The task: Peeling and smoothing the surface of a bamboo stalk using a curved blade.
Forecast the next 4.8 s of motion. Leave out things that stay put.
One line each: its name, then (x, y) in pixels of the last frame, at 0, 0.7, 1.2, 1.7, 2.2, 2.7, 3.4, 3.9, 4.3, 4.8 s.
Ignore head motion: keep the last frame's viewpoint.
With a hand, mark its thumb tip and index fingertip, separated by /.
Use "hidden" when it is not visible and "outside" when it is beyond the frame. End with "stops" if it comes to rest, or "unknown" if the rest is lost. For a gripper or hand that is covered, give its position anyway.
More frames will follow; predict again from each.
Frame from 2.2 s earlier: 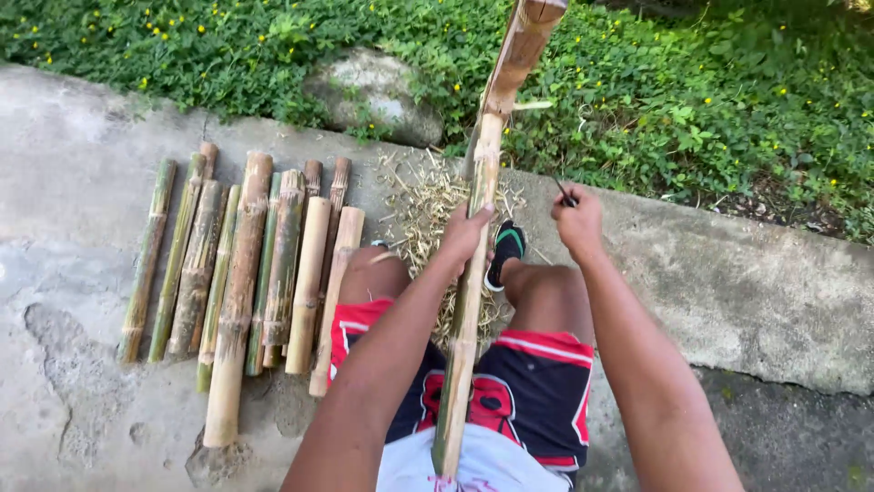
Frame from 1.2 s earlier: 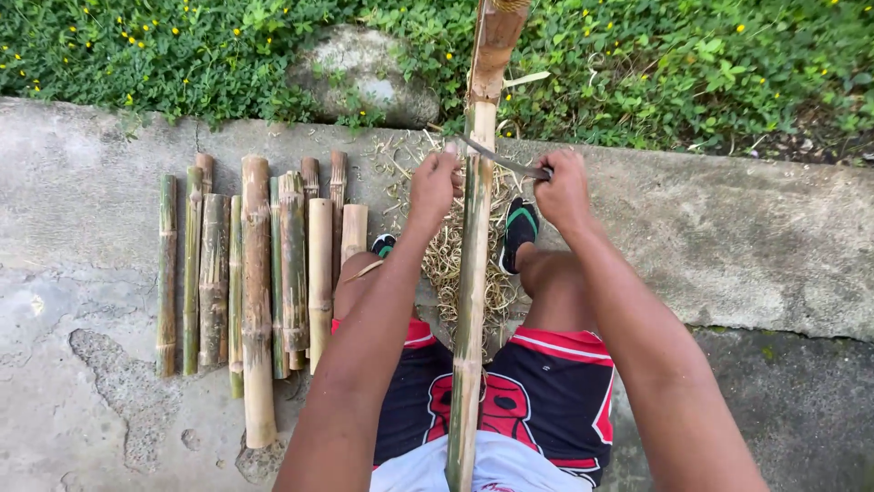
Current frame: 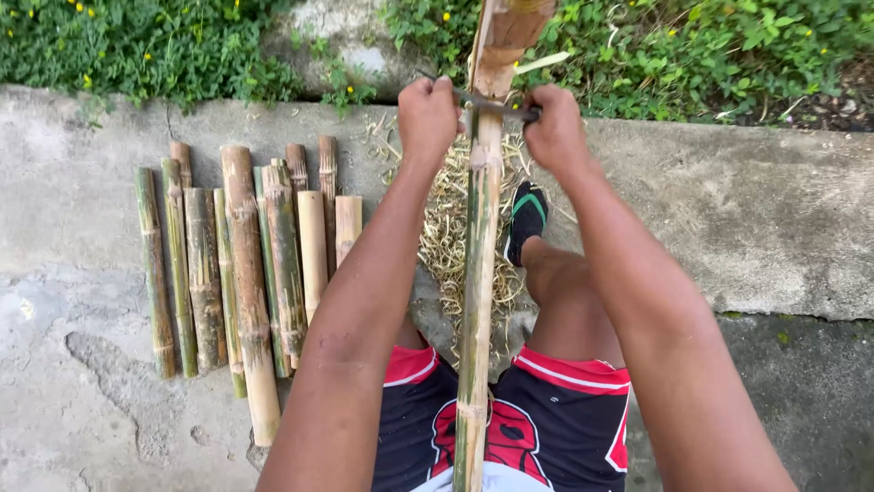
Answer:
curved sickle blade: (492, 107) (487, 124) (490, 136) (486, 157) (486, 112) (484, 158) (484, 146) (483, 115) (486, 163) (486, 138)
left hand: (442, 79)/(452, 100) (444, 93)/(456, 111) (433, 110)/(447, 125) (436, 131)/(449, 151) (437, 86)/(451, 106) (435, 142)/(443, 151) (435, 127)/(447, 140) (427, 86)/(435, 99) (434, 141)/(444, 155) (434, 120)/(445, 134)
right hand: (534, 118)/(529, 116) (525, 118)/(524, 118) (531, 137)/(525, 134) (533, 152)/(526, 146) (532, 100)/(531, 100) (537, 154)/(529, 150) (533, 134)/(531, 133) (533, 119)/(524, 111) (538, 154)/(533, 149) (537, 129)/(532, 121)

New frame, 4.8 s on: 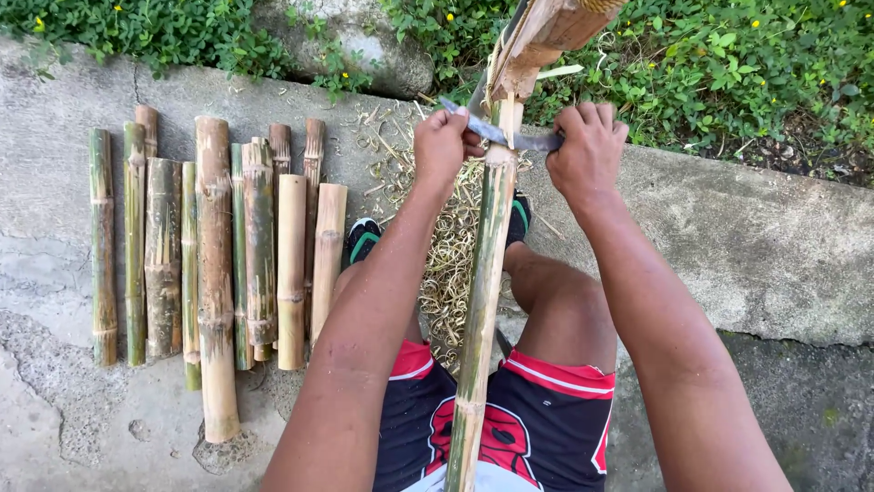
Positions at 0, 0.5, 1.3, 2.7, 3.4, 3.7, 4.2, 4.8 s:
curved sickle blade: (511, 138) (553, 119) (605, 195) (526, 145) (529, 111) (530, 157) (524, 156) (531, 114)
left hand: (463, 113)/(472, 129) (465, 102)/(472, 115) (505, 262)/(479, 228) (485, 107)/(488, 130) (487, 68)/(495, 88) (482, 119)/(490, 137) (478, 117)/(489, 135) (482, 69)/(489, 90)
right hand: (560, 135)/(558, 127) (566, 127)/(556, 124) (580, 239)/(588, 233) (567, 152)/(565, 143) (566, 129)/(559, 126) (574, 158)/(573, 151) (570, 153)/(568, 148) (571, 127)/(567, 118)

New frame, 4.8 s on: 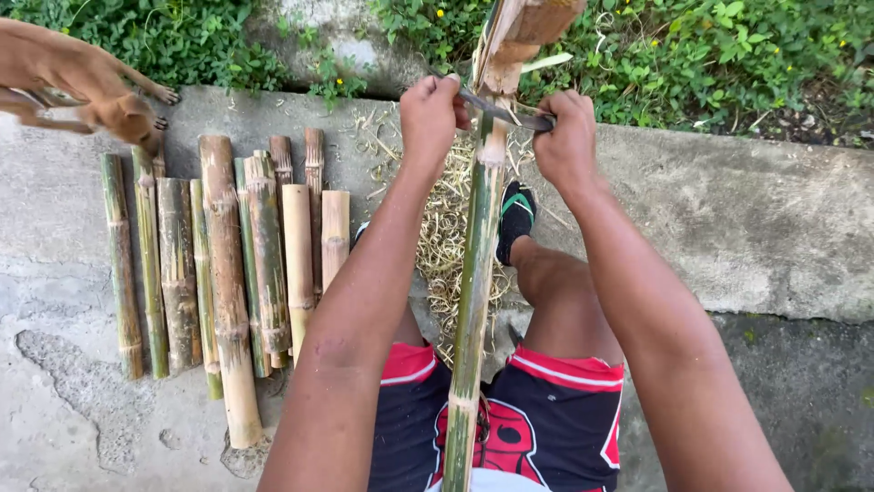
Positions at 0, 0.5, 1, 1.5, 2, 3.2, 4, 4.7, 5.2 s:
curved sickle blade: (505, 113) (497, 151) (506, 99) (562, 168) (512, 165) (509, 106) (500, 155) (510, 128) (507, 150)
left hand: (450, 72)/(460, 92) (447, 127)/(458, 143) (450, 70)/(463, 93) (478, 227)/(485, 237) (476, 214)/(464, 213) (459, 66)/(468, 90) (451, 136)/(460, 152) (452, 103)/(460, 116) (454, 133)/(464, 146)
right hand: (549, 122)/(544, 114) (549, 146)/(545, 140) (555, 107)/(550, 97) (551, 177)/(551, 173) (553, 184)/(552, 179) (551, 100)/(551, 98) (557, 150)/(551, 141) (559, 133)/(556, 124) (563, 141)/(557, 131)

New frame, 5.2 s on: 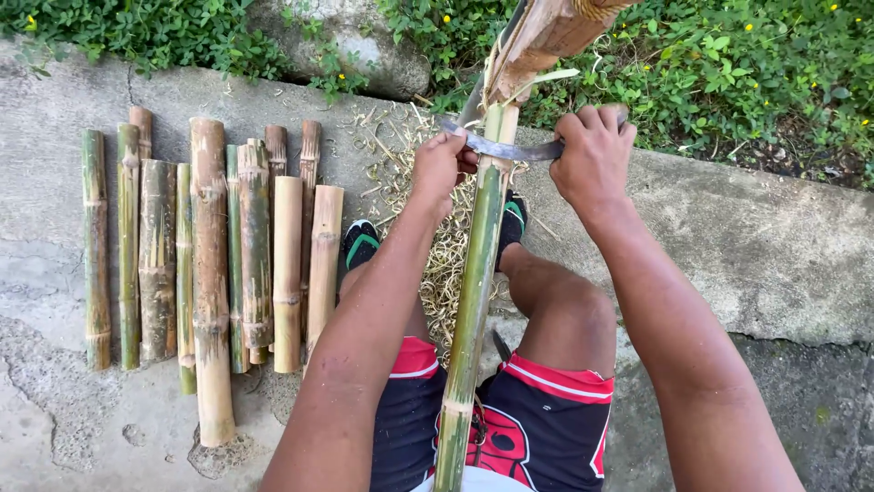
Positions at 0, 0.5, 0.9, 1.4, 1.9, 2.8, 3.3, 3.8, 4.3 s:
long green bamboo stalk: (472, 298) (472, 298) (472, 298) (472, 298) (465, 323) (475, 338) stops
curved sickle blade: (512, 152) (522, 114) (513, 135) (524, 105) (529, 119) (525, 150) (507, 152) (508, 154) (505, 194)
left hand: (462, 131)/(471, 145) (466, 76)/(473, 94) (459, 126)/(470, 138) (463, 69)/(471, 88) (490, 213)/(489, 220) (477, 249)/(455, 227) (471, 135)/(462, 133) (473, 135)/(461, 137) (465, 180)/(450, 187)
right hand: (567, 147)/(562, 137) (563, 127)/(555, 120) (568, 124)/(562, 118) (561, 113)/(556, 112) (577, 127)/(575, 122) (548, 173)/(551, 194) (528, 171)/(541, 188) (528, 171)/(538, 181) (524, 221)/(533, 235)

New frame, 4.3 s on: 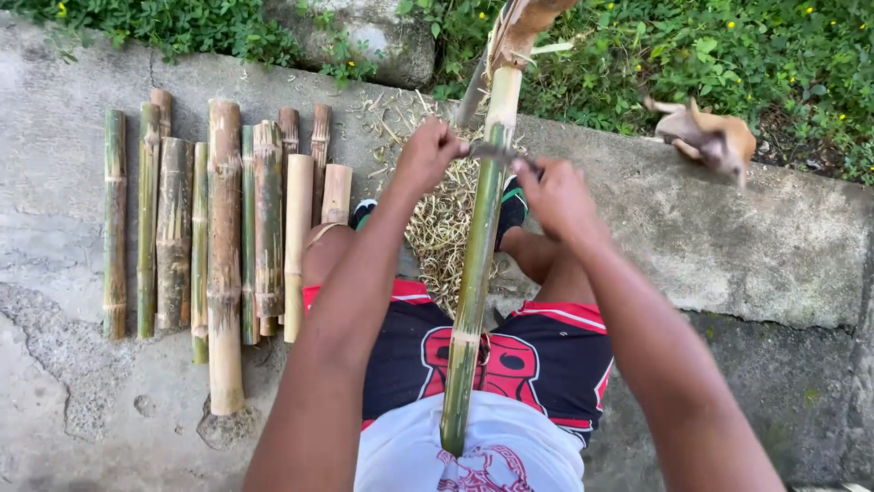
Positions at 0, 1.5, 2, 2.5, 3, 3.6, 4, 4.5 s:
long green bamboo stalk: (477, 261) (477, 261) (483, 275) (457, 266) (476, 269) (467, 247) stops
curved sickle blade: (500, 154) (499, 205) (576, 237) (598, 237) (576, 237) (495, 129) (499, 124) (500, 123)
left hand: (465, 147)/(451, 155) (461, 193)/(450, 200) (496, 365)/(483, 351) (468, 339)/(437, 319) (489, 346)/(459, 332) (463, 115)/(457, 113) (468, 122)/(458, 120) (468, 112)/(460, 112)
right hand: (518, 171)/(527, 190) (517, 219)/(527, 231) (593, 267)/(578, 283) (608, 272)/(586, 284) (591, 257)/(570, 269) (516, 143)/(516, 164) (516, 139)/(520, 164) (515, 134)/(524, 154)

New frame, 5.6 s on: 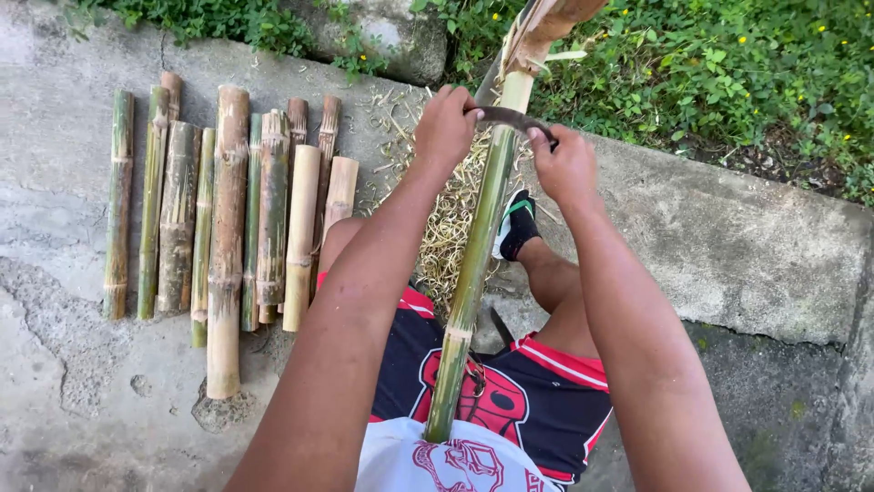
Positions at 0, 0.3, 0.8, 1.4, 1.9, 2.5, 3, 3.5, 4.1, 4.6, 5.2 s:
curved sickle blade: (513, 119) (509, 154) (504, 258) (516, 130) (489, 264) (514, 130) (481, 286) (515, 136) (496, 241) (518, 176) (512, 223)
left hand: (480, 112)/(469, 112) (469, 147)/(461, 156) (464, 253)/(454, 252) (481, 123)/(468, 126) (454, 265)/(441, 263) (482, 117)/(472, 111) (440, 288)/(434, 284) (483, 132)/(471, 128) (458, 236)/(446, 238) (485, 165)/(478, 160) (491, 214)/(475, 206)
right hand: (532, 130)/(541, 143) (530, 171)/(539, 185) (523, 271)/(522, 290) (537, 138)/(548, 156) (511, 272)/(517, 280) (531, 143)/(533, 164) (506, 283)/(515, 298) (538, 151)/(544, 166) (514, 254)/(531, 266) (530, 190)/(528, 210) (520, 233)/(519, 247)

